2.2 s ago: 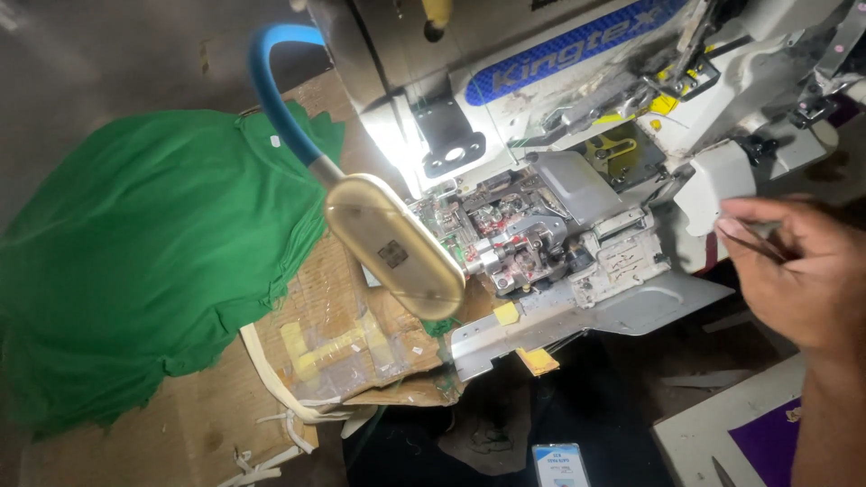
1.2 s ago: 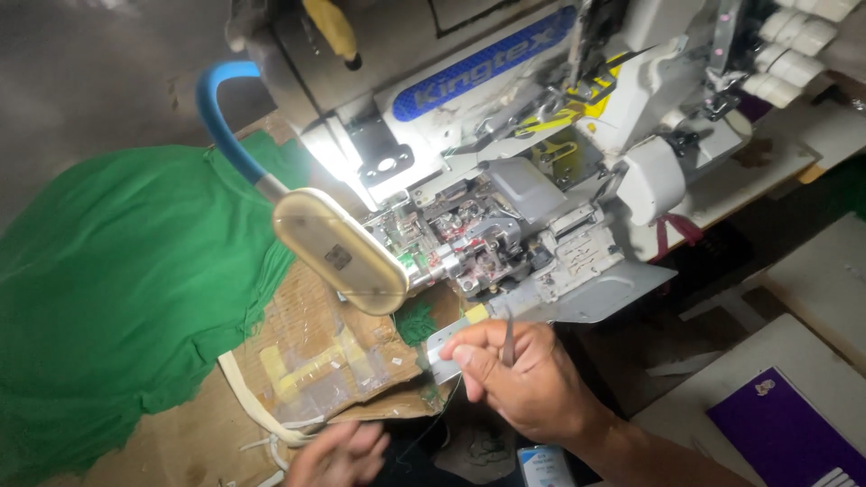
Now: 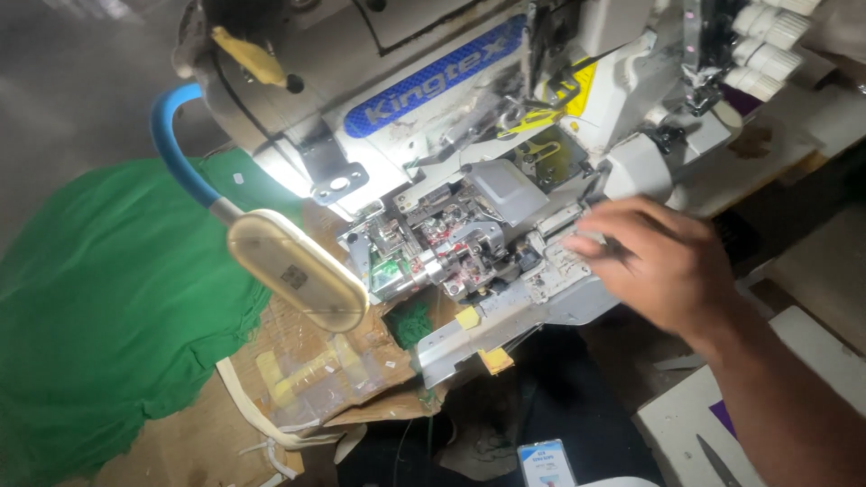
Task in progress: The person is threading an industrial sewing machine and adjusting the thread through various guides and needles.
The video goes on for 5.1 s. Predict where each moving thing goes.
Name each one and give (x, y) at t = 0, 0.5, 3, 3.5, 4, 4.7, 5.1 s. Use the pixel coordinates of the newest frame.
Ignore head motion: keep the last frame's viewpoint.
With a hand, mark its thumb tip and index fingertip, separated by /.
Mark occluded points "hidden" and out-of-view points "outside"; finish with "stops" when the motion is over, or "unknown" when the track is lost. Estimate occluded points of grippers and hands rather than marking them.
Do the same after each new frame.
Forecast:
metal tweezers: (609, 246) (534, 371) (523, 358) (533, 346) (532, 356) (531, 373) (500, 383)
green thread strand: (430, 433) hidden hidden hidden hidden (468, 348) (463, 367)
left hand: (385, 444)/(416, 485) outside unknown
right hand: (568, 245)/(584, 229) (490, 381)/(465, 369) (457, 384)/(462, 375) (496, 359)/(472, 341) (485, 364)/(486, 357) (546, 387)/(527, 351) (517, 398)/(502, 378)

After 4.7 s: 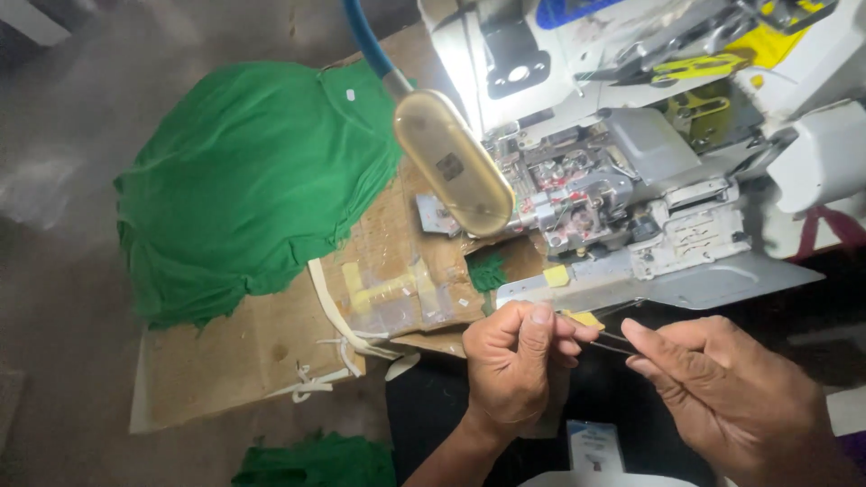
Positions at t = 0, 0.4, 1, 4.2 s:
metal tweezers: (631, 348) (599, 348) (602, 359) (610, 179)
green thread strand: (566, 306) (561, 322) (554, 323) (603, 196)
left hand: (544, 307)/(573, 332) (537, 333)/(565, 354) (545, 341)/(568, 346) (425, 439)/(414, 389)
right hand: (641, 367)/(633, 324) (614, 367)/(604, 343) (614, 373)/(610, 349) (619, 174)/(614, 167)

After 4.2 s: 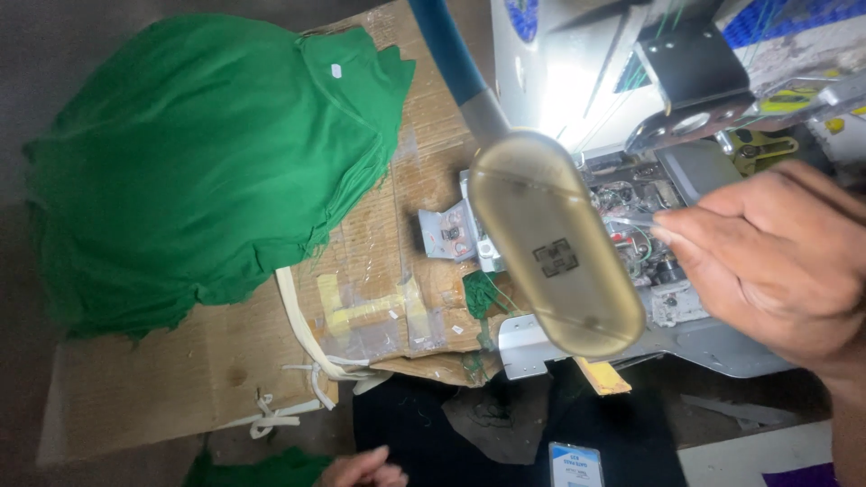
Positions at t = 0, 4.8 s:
metal tweezers: (652, 223) (653, 194)
right hand: (663, 218)/(660, 210) (660, 193)/(655, 187)

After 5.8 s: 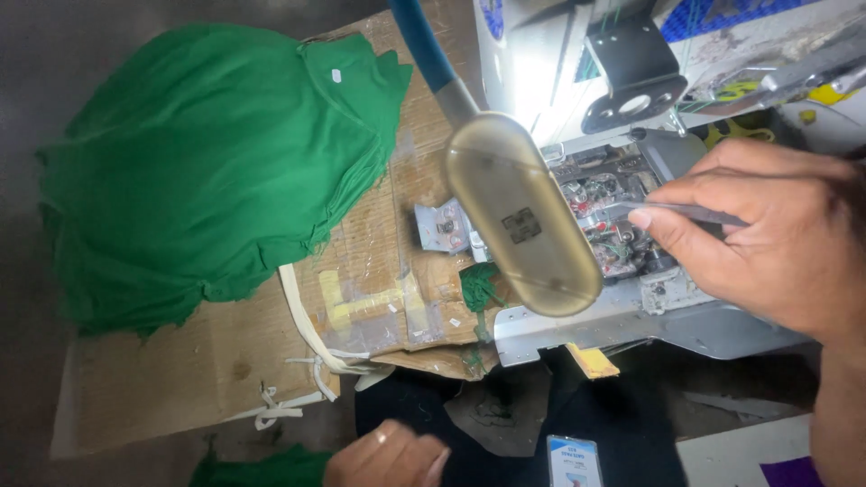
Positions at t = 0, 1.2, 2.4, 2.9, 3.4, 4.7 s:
metal tweezers: (663, 210) (664, 270) (618, 300) (624, 297) (636, 287) (568, 357)
green thread strand: (612, 233) (605, 357) (541, 344) (533, 344) (522, 320) (527, 310)
left hand: (451, 441)/(438, 466) (619, 427)/(612, 428) (535, 381)/(528, 376) (518, 377)/(514, 372) (480, 345)/(489, 345) (490, 349)/(513, 370)
right hand: (631, 204)/(651, 192) (584, 269)/(581, 257) (562, 299)/(550, 297) (551, 303)/(555, 305) (553, 293)/(567, 292) (605, 370)/(572, 346)

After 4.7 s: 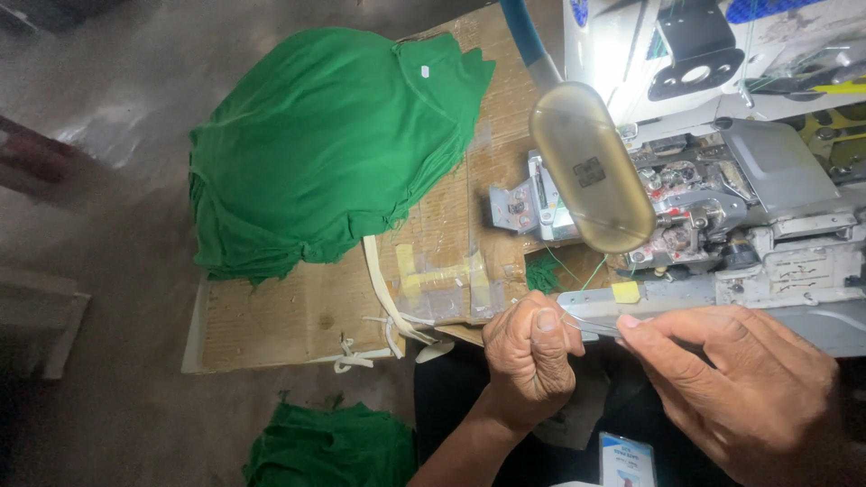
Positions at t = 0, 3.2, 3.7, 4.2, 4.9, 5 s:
metal tweezers: (620, 333) (705, 175) (704, 172) (699, 168) (691, 167) (692, 166)
green thread strand: (583, 287) (652, 211) (653, 207) (649, 199) (638, 179) (638, 179)
right hand: (657, 349)/(625, 323) (733, 168)/(726, 186) (728, 165)/(716, 174) (732, 150)/(714, 171) (729, 144)/(705, 170) (714, 153)/(705, 170)

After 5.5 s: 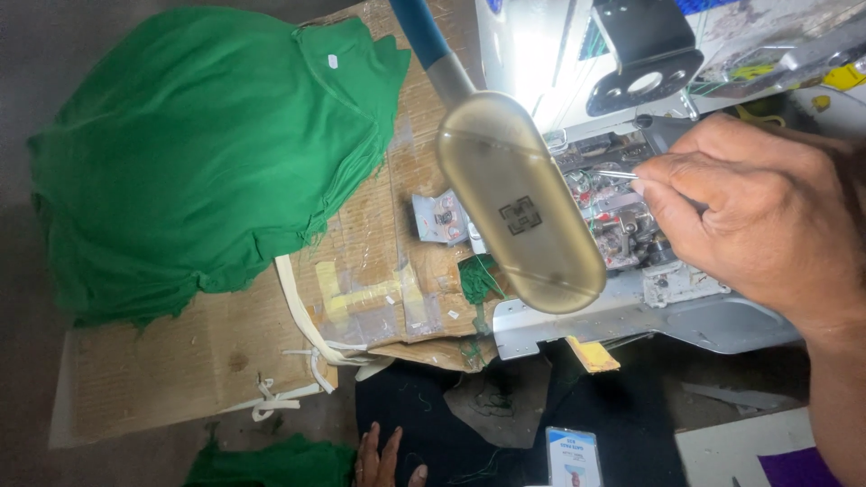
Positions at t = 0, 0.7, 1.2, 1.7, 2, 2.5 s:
green thread strand: (590, 200) (588, 186) stops

